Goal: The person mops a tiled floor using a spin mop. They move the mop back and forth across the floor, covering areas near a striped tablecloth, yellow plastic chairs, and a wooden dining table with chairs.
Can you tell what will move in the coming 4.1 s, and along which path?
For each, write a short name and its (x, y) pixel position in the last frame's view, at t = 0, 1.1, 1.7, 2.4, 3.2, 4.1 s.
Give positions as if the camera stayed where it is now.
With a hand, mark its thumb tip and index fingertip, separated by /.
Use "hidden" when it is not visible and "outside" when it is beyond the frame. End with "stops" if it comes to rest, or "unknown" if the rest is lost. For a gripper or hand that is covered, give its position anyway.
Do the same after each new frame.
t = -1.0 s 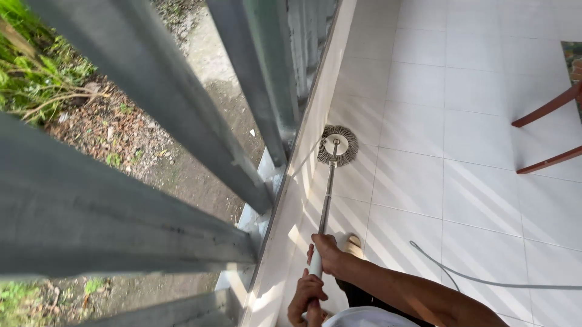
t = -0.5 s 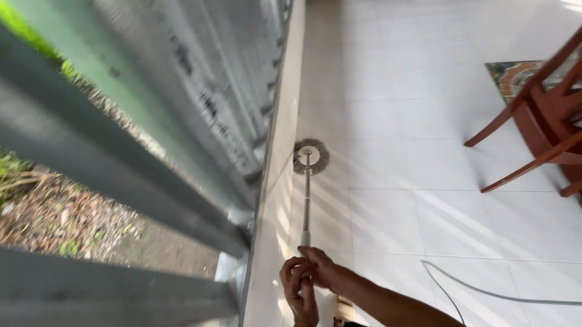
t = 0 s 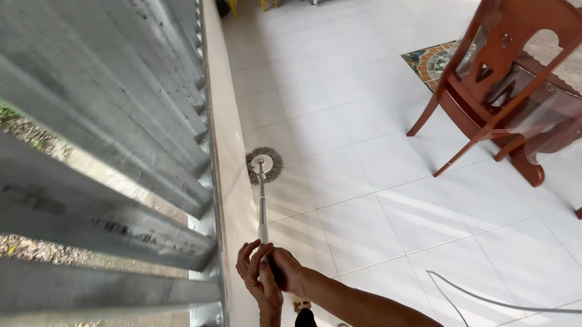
spin mop with metal handle: (262, 189) (277, 162) (401, 322) (383, 213) outside (516, 228)
left hand: (261, 262)/(272, 247) (279, 218)/(293, 199) outside (419, 243)/(412, 246) outside (536, 210)/(531, 219)
right hand: (259, 258)/(254, 257) (292, 229)/(292, 224) outside (466, 285)/(451, 260) outside outside

